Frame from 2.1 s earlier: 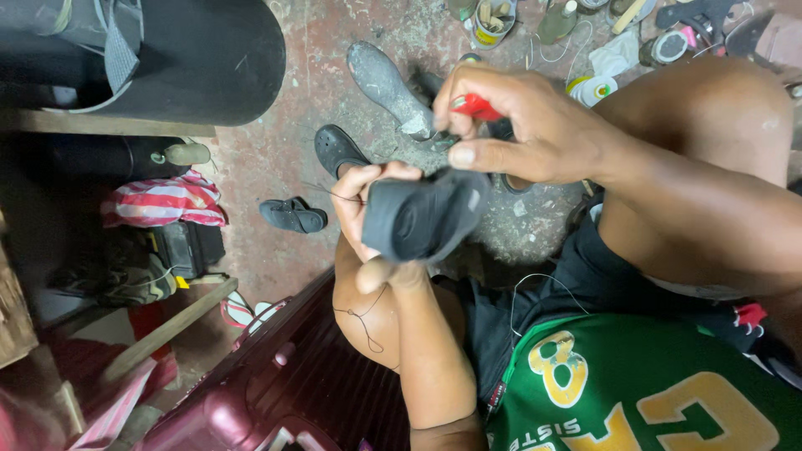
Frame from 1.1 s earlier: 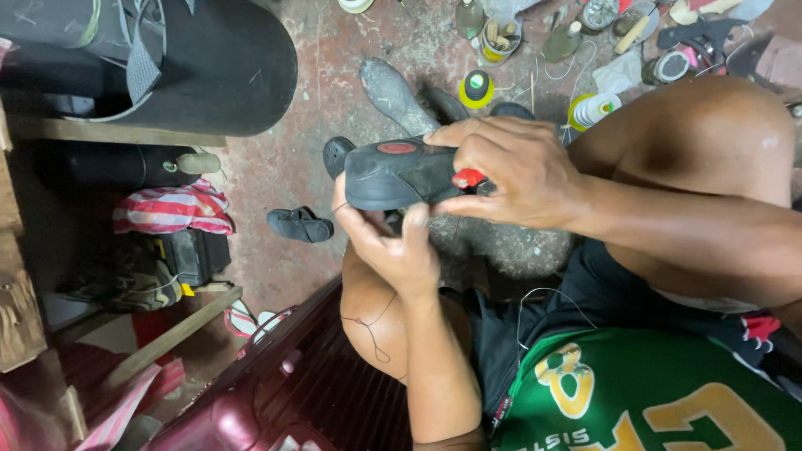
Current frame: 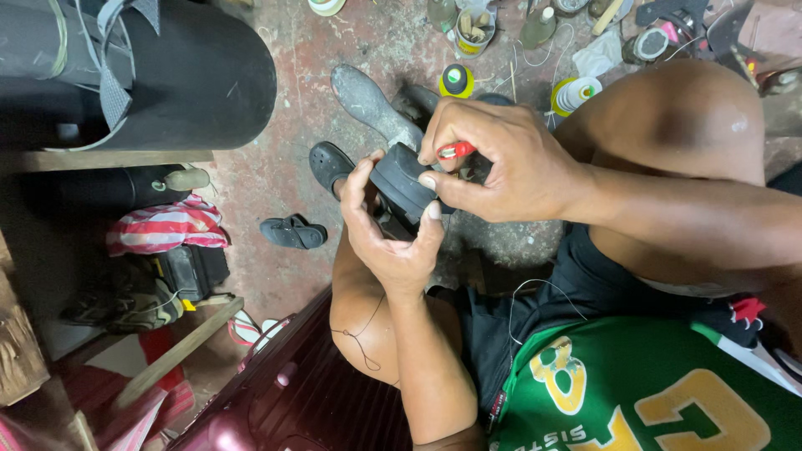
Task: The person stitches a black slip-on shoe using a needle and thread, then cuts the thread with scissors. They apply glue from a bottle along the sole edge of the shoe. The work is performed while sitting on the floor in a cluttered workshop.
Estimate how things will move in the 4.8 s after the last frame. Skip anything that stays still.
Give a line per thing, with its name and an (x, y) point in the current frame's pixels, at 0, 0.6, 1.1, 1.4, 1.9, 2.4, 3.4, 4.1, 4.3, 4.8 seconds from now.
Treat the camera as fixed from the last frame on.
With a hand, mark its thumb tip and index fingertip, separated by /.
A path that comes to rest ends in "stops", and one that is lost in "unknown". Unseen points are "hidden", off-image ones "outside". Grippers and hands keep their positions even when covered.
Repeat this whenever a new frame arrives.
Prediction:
black slip-on sandal: (409, 188) (406, 192) (430, 200) (433, 189) (434, 191) (462, 144) (419, 159) (400, 173) (404, 171) (407, 171)
small red-handled cutter: (456, 150) (598, 113) (649, 100) (655, 76) (667, 28) (667, 28) hidden hidden hidden hidden
translucent glue bottle: hidden hidden hidden hidden hidden hidden outside (472, 112) stops
left hand: (437, 203)/(365, 164) (389, 209)/(339, 162) (379, 195)/(376, 156) (383, 184)/(358, 140) (440, 189)/(387, 151) (494, 152)/(424, 119) (450, 155)/(381, 131) (430, 168)/(356, 147) stops
right hand: (428, 183)/(445, 157) (577, 41)/(573, 34) (619, 112)/(614, 116) (651, 83)/(658, 73) unknown

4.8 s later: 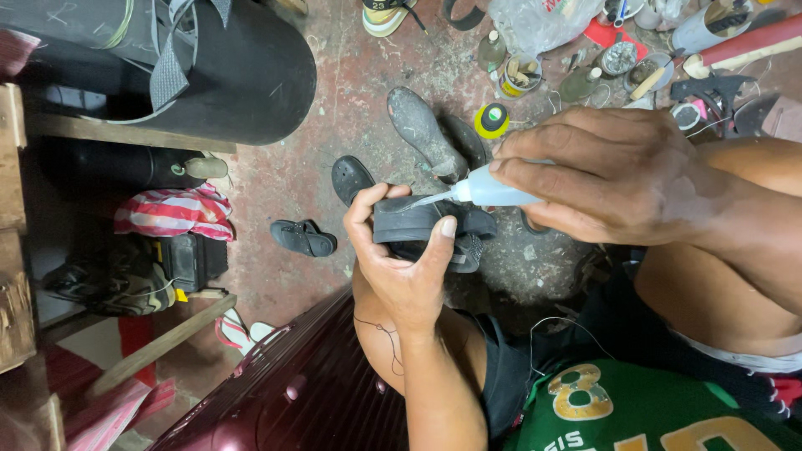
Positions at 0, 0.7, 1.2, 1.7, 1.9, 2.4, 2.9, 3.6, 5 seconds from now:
black slip-on sandal: (426, 225) (429, 228) (432, 229) (461, 253) (468, 252) (456, 247) (456, 245) (456, 248) (461, 253)
translucent glue bottle: (501, 185) (505, 195) (512, 199) (525, 150) (485, 183) (482, 197) (479, 201) (469, 201) (470, 207)
left hand: (451, 221)/(381, 188) (456, 224)/(386, 192) (461, 225)/(391, 191) (472, 260)/(400, 190) (479, 265)/(413, 191) (489, 251)/(412, 189) (523, 282)/(413, 190) (517, 281)/(408, 187) (513, 287)/(405, 184)
right hand: (533, 210)/(505, 170) (532, 215)/(501, 189) (537, 215)/(508, 192) (521, 186)/(499, 135) (477, 215)/(457, 189) (463, 231)/(445, 200) (460, 236)/(451, 208) (453, 233)/(443, 202) (453, 243)/(444, 210)

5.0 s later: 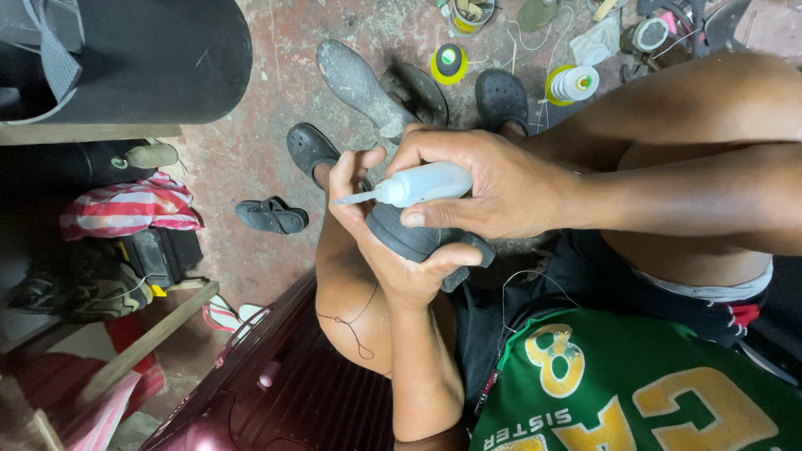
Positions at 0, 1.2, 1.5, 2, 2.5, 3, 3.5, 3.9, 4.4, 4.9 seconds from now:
black slip-on sandal: (420, 236) (412, 227) (425, 237) (433, 243) (432, 242) (425, 218) (422, 226) (408, 222) (401, 202) (369, 146)
translucent glue bottle: (424, 184) (425, 147) (423, 158) (412, 168) (411, 170) (421, 148) (431, 164) (427, 163) (423, 137) (426, 143)
left hand: (477, 266)/(354, 166) (493, 251)/(324, 189) (345, 265)/(332, 159) (315, 218)/(353, 148) (320, 212)/(351, 149) (412, 243)/(343, 153) (460, 271)/(350, 170) (482, 247)/(342, 190) (495, 222)/(396, 213) (344, 198)/(322, 154)
right hand: (408, 227)/(397, 191) (427, 173)/(405, 162) (416, 196)/(394, 172) (415, 216)/(391, 176) (417, 207)/(392, 175) (414, 191)/(394, 162) (425, 221)/(395, 180) (429, 212)/(396, 182) (411, 174)/(393, 151) (407, 196)/(401, 151)

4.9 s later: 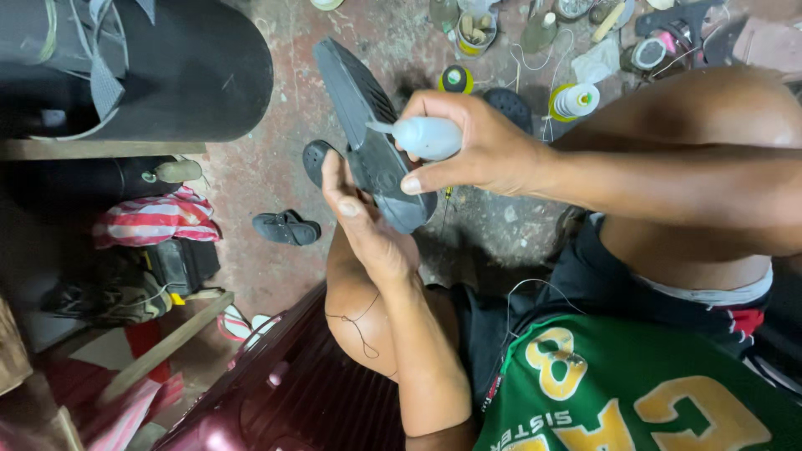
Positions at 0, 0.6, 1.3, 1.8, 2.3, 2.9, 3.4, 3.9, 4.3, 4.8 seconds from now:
black slip-on sandal: (373, 140) (355, 167) (358, 176) (359, 174) (360, 175) (361, 173) (358, 172) (358, 173) (358, 169) (364, 169)
translucent glue bottle: (426, 137) (438, 136) (446, 172) (441, 174) (437, 176) (440, 176) (439, 175) (437, 179) (438, 168) (440, 157)
left hand: (349, 189)/(330, 151) (356, 199)/(319, 157) (343, 183)/(324, 154) (342, 178)/(327, 152) (342, 178)/(328, 153) (343, 176)/(330, 151) (340, 176)/(328, 152) (338, 175)/(326, 151) (341, 175)/(326, 148) (351, 182)/(331, 146)
right hand: (408, 186)/(403, 145) (441, 164)/(414, 134) (464, 189)/(429, 160) (456, 193)/(426, 171) (445, 188)/(422, 177) (443, 186)/(421, 181) (444, 180)/(429, 181) (442, 166)/(425, 184) (443, 182)/(422, 175) (448, 181)/(425, 158)

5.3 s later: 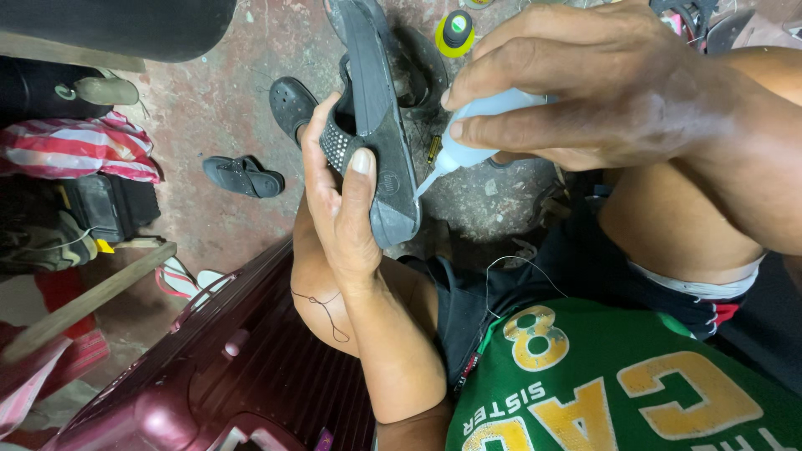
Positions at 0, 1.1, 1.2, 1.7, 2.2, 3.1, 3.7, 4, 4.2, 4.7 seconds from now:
black slip-on sandal: (380, 128) (388, 122) (383, 122) (350, 113) (355, 120) (361, 126) (361, 129) (366, 123) (362, 120) (381, 140)
translucent glue bottle: (482, 129) (480, 54) (460, 94) (420, 112) (412, 103) (412, 114) (409, 116) (413, 113) (412, 111) (419, 97)
left hand: (365, 154)/(340, 103) (374, 183)/(344, 105) (364, 180)/(333, 99) (341, 177)/(320, 100) (330, 153)/(324, 96) (324, 132)/(328, 93) (313, 127)/(338, 104) (319, 121)/(344, 102) (322, 123)/(341, 97) (317, 120)/(333, 83)
right hand: (488, 147)/(464, 140) (474, 101)/(453, 47) (449, 135)/(423, 77) (402, 177)/(382, 107) (400, 172)/(370, 95) (404, 190)/(368, 96) (402, 179)/(371, 104) (405, 177)/(374, 101) (405, 177)/(374, 100) (396, 148)/(375, 90)

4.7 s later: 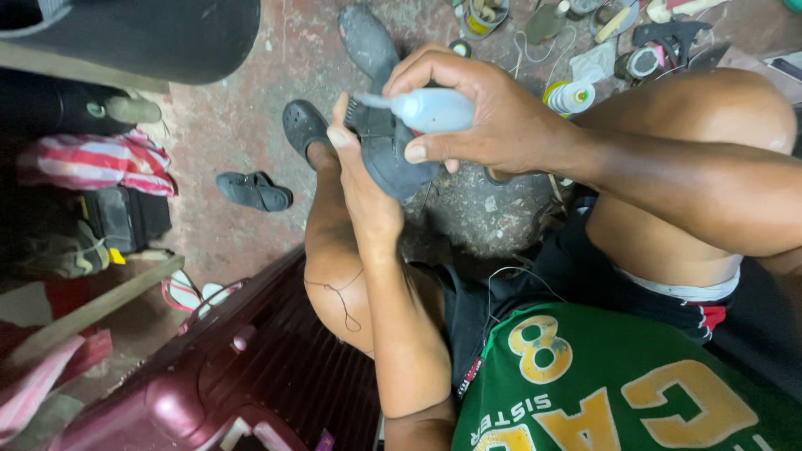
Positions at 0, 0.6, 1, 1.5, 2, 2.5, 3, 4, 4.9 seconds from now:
black slip-on sandal: (395, 150) (420, 142) (416, 151) (423, 164) (428, 181) (429, 180) (412, 173) (406, 182) (398, 182)
translucent glue bottle: (432, 110) (445, 65) (447, 83) (448, 89) (437, 104) (431, 105) (479, 92) (439, 138) (433, 137)
left hand: (336, 131)/(350, 99) (422, 145)/(380, 122) (414, 142)/(374, 115) (417, 153)/(383, 120) (381, 145)/(383, 114) (380, 150)/(378, 112) (398, 152)/(363, 130) (343, 156)/(363, 127) (326, 174)/(351, 139)
right hand: (410, 156)/(392, 104) (416, 98)/(410, 85) (421, 121)/(417, 89) (425, 128)/(417, 91) (421, 145)/(410, 99) (423, 140)/(403, 93) (467, 115)/(469, 62) (427, 177)/(400, 119) (424, 173)/(393, 121)

